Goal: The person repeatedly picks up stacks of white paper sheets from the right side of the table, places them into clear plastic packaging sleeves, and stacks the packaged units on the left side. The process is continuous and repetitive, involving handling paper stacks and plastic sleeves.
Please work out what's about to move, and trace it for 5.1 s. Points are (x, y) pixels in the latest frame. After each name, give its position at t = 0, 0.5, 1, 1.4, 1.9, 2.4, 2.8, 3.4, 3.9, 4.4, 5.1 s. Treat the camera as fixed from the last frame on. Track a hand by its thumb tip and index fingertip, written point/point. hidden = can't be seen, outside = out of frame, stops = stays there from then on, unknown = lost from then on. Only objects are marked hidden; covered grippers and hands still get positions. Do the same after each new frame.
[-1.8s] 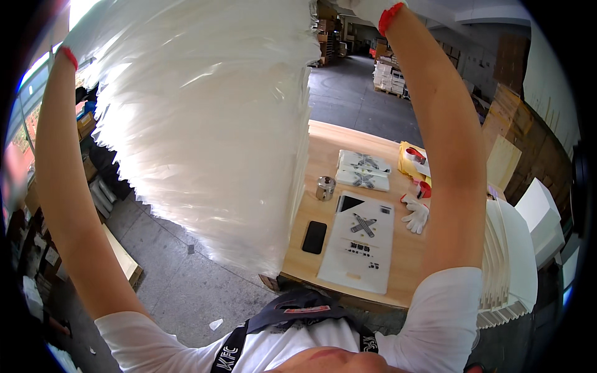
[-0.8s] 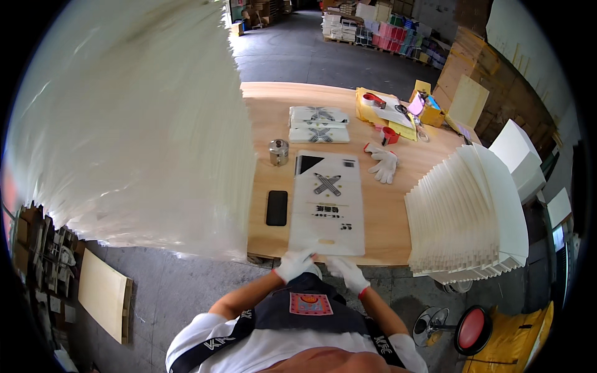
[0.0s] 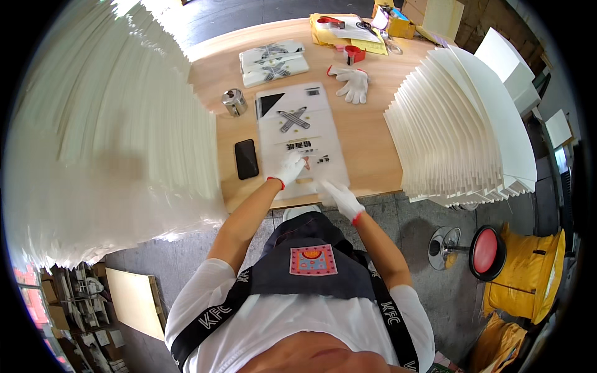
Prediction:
clear printed plastic sleeve: (300, 140) (300, 144) (298, 150) (310, 152) (303, 155) (303, 155) (303, 155) (299, 151) (318, 136) (310, 159) (312, 192)
bundle of white paper sheets: (499, 117) (499, 117) (499, 117) (499, 117) (507, 119) (430, 168) (431, 140) (340, 178) (337, 171) (314, 179) (311, 194)
left hand: (305, 163)/(305, 169) (301, 134)/(304, 129) (310, 146)/(309, 130) (349, 130)/(352, 104) (461, 145)/(463, 145) (417, 111)/(418, 118) (381, 225)/(389, 177) (298, 136)/(308, 115) (339, 212)/(348, 212) (319, 202)/(326, 199) (278, 245)/(278, 247)
right hand: (325, 182)/(318, 185) (328, 181)/(328, 178) (304, 171)/(301, 161) (467, 193)/(474, 183) (511, 166)/(514, 158) (498, 196)/(503, 173) (394, 181)/(402, 167) (362, 221)/(371, 214) (347, 175)/(343, 166) (329, 210)/(335, 192) (348, 255)/(354, 254)

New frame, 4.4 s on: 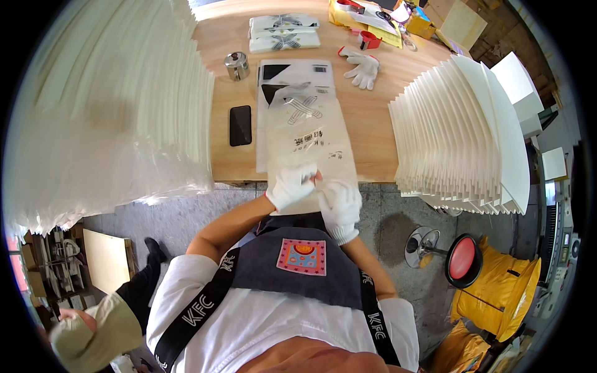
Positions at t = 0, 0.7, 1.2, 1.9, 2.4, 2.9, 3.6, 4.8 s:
clear printed plastic sleeve: (308, 135) (304, 169) (309, 144) (303, 152) (331, 73) hidden hidden hidden
bundle of white paper sheets: (311, 157) (304, 171) (309, 140) (304, 146) (331, 68) hidden hidden hidden
clear printed plastic sleeve: hidden (294, 82) (294, 82) (294, 82) (294, 82) (294, 82) (294, 82) (302, 110)
left hand: (313, 181)/(320, 179) (263, 220)/(263, 222) (261, 204)/(257, 200) (261, 190)/(262, 191) (327, 138)/(322, 129) unknown
right hand: (322, 191)/(330, 173) (333, 239)/(340, 240) (346, 218)/(348, 222) (342, 230)/(340, 231) (329, 135)/(309, 124) unknown

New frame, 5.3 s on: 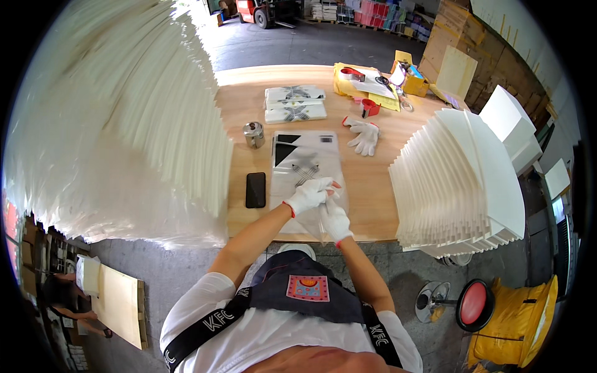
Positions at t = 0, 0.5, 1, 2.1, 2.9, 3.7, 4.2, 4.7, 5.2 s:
clear printed plastic sleeve: (310, 182) (313, 194) (318, 200) (318, 200) (315, 186) (329, 185) (321, 211) (317, 231) (306, 212)
bundle of white paper sheets: (494, 168) (494, 168) (501, 176) (448, 212) (338, 227) (341, 206) (321, 231) (317, 232) (311, 206)
left hand: (330, 194)/(337, 189) (336, 204)/(339, 179) (409, 190)/(412, 178) (405, 248)/(418, 196) (321, 179)/(331, 168) (357, 245)/(368, 246) (304, 254)/(309, 249) (273, 276)/(269, 275) (245, 252)/(243, 249)
right hand: (320, 207)/(324, 203) (330, 236)/(327, 229) (487, 219)/(497, 209) (427, 241)/(438, 219) (361, 269)/(368, 264) (337, 220)/(340, 215) (353, 253)/(359, 249) (345, 295)/(352, 298) (335, 231)/(331, 229)

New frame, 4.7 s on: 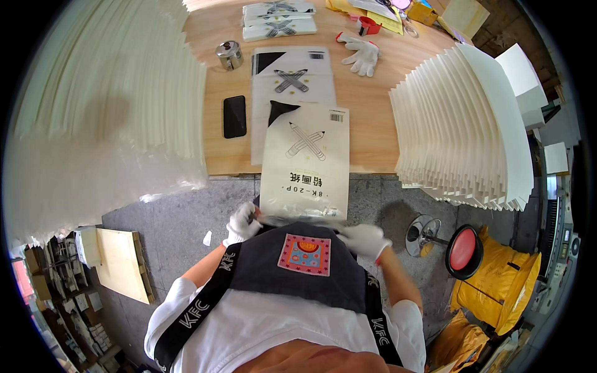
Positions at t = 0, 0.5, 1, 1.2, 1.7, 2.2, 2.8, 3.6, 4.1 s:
clear printed plastic sleeve: (306, 161) (292, 139) (284, 131) (288, 137) (308, 144) (315, 88) hidden hidden hidden
bundle of white paper sheets: (306, 163) (298, 131) (291, 127) (295, 129) (310, 136) (317, 80) hidden hidden hidden
left hand: (260, 215)/(254, 214) (226, 191)/(223, 189) (296, 185)/(290, 185) (303, 212)/(297, 214) (266, 183)/(267, 184) (309, 141)/(302, 133) unknown
right hand: (339, 235)/(346, 236) (327, 160)/(322, 156) (313, 153)/(309, 152) (320, 157)/(317, 152) (348, 223)/(347, 223) (324, 145)/(310, 136) unknown

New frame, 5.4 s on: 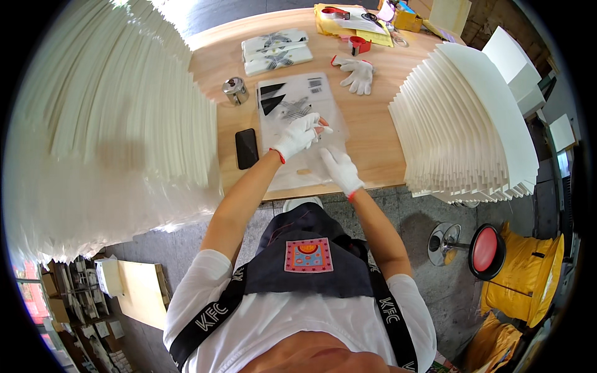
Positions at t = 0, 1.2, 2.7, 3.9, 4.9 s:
clear printed plastic sleeve: (303, 131) (330, 152) (305, 146) (313, 148) (319, 160)
bundle of white paper sheets: (496, 110) (502, 114) (361, 163) (319, 171) (321, 156)
left hand: (321, 130)/(324, 126) (443, 158)/(446, 140) (313, 127)/(323, 111) (325, 202)/(332, 198) (279, 223)/(274, 219)
right hand: (321, 152)/(323, 155) (517, 185)/(520, 175) (379, 217)/(383, 209) (342, 204)/(351, 187) (364, 224)/(367, 225)

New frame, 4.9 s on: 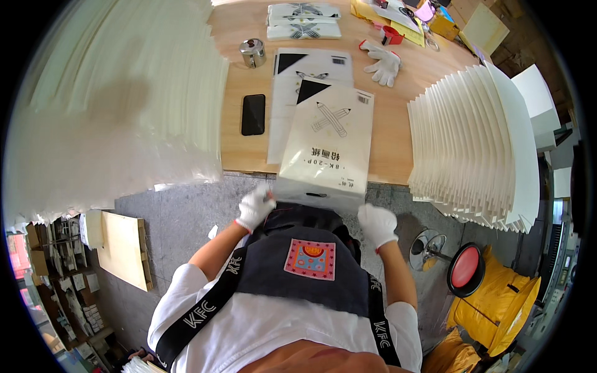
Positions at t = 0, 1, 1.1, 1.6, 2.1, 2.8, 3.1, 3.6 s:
clear printed plastic sleeve: (326, 143) (350, 52) (328, 10) hidden hidden hidden hidden hidden
bundle of white paper sheets: (328, 138) (352, 44) outside hidden hidden hidden hidden hidden
clear printed plastic sleeve: (312, 73) (312, 73) (312, 73) (312, 73) (312, 73) (312, 73) (316, 106) (316, 107)
left hand: (272, 200)/(268, 195) (324, 114)/(334, 92) (228, 15)/outside unknown
right hand: (360, 217)/(362, 218) (328, 135)/(319, 122) (339, 73)/(331, 50) unknown

